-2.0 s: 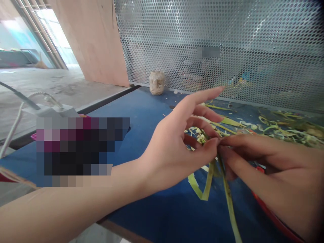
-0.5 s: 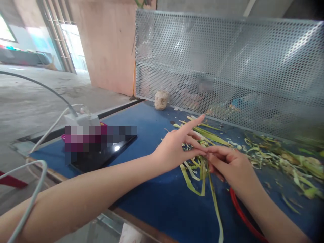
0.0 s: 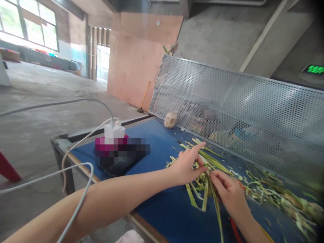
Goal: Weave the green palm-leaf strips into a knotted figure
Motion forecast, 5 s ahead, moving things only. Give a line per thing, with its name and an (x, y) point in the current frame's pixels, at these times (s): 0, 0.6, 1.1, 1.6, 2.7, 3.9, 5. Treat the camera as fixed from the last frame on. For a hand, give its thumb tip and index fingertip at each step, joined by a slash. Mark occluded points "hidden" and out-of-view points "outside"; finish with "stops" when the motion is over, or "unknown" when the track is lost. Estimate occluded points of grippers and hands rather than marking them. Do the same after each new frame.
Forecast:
knotted green palm-leaf strips: (208, 181) (205, 177) (207, 178) (213, 179) (213, 181) (220, 181) (218, 167)
left hand: (208, 170)/(206, 145) (205, 168)/(203, 146) (205, 163)/(206, 149) (204, 169)/(213, 145) (208, 171)/(212, 146) (218, 174)/(218, 149) (204, 143)/(203, 130)
right hand: (209, 174)/(210, 185) (205, 174)/(203, 182) (208, 174)/(201, 177) (212, 174)/(213, 184) (214, 174)/(213, 179) (233, 176)/(224, 177) (226, 177)/(227, 176)

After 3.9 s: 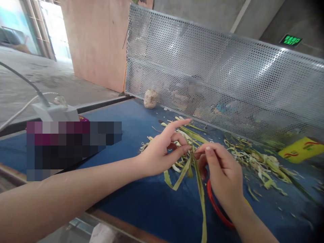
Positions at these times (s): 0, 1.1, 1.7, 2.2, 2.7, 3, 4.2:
knotted green palm-leaf strips: (192, 157) (193, 142) (197, 155) stops
left hand: (189, 149)/(191, 121) (172, 115)/(169, 97) (194, 157)/(193, 125) (193, 159)/(201, 125) (194, 157)/(199, 125) (192, 156)/(203, 131) (196, 156)/(197, 126)
right hand: (206, 150)/(198, 152) (201, 151)/(202, 150) (197, 160)/(201, 163) (197, 161)/(197, 159) (199, 154)/(198, 153) (201, 153)/(200, 154) (202, 157)/(204, 154)

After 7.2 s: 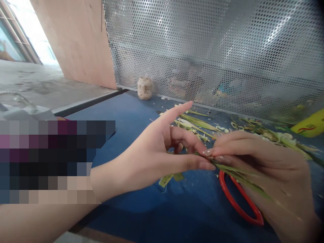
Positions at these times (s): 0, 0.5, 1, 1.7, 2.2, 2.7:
knotted green palm-leaf strips: (213, 161) (216, 177) (198, 173) (206, 161) (211, 168) (200, 154)
left hand: (215, 168)/(196, 104) (209, 181)/(212, 121) (217, 194)/(209, 131) (212, 163)/(208, 130) (215, 168)/(210, 135) (206, 164)/(198, 120)
right hand: (214, 157)/(213, 161) (223, 172)/(215, 176) unknown

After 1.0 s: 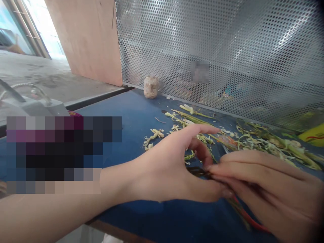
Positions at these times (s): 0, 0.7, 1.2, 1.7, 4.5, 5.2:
knotted green palm-leaf strips: (209, 173) (218, 162) (223, 169) (212, 155) (224, 178) (215, 167)
left hand: (229, 196)/(221, 133) (226, 164)/(220, 132) (231, 170)/(222, 137) (219, 166)/(210, 121) (220, 162)/(226, 50) (196, 139)/(188, 69)

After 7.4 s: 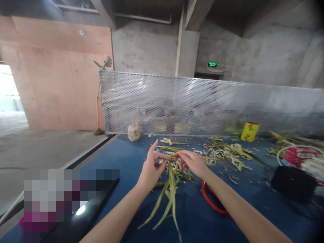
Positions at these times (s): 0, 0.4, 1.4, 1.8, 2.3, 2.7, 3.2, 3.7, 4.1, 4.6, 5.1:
knotted green palm-leaf strips: (171, 167) (174, 169) (177, 167) (176, 167) (175, 159) (173, 167) (173, 168) (170, 173) (172, 165) (173, 168) (170, 169)
left hand: (167, 160)/(157, 141) (166, 161)/(162, 144) (169, 165)/(175, 152) (167, 165)/(173, 150) (158, 163)/(164, 153) (162, 163)/(163, 151) (176, 170)/(167, 153) (171, 162)/(165, 155) (176, 167)/(169, 153) (173, 164)/(167, 153) (167, 157)/(161, 149)
right hand: (177, 152)/(175, 159) (171, 164)/(172, 169) (178, 168)/(174, 170) (179, 167)/(176, 172) (188, 158)/(184, 158) (185, 158)/(182, 157) (184, 158)/(185, 153) (175, 178)/(176, 180) (182, 161)/(178, 163) (182, 163)/(177, 155) (181, 163)/(176, 165)

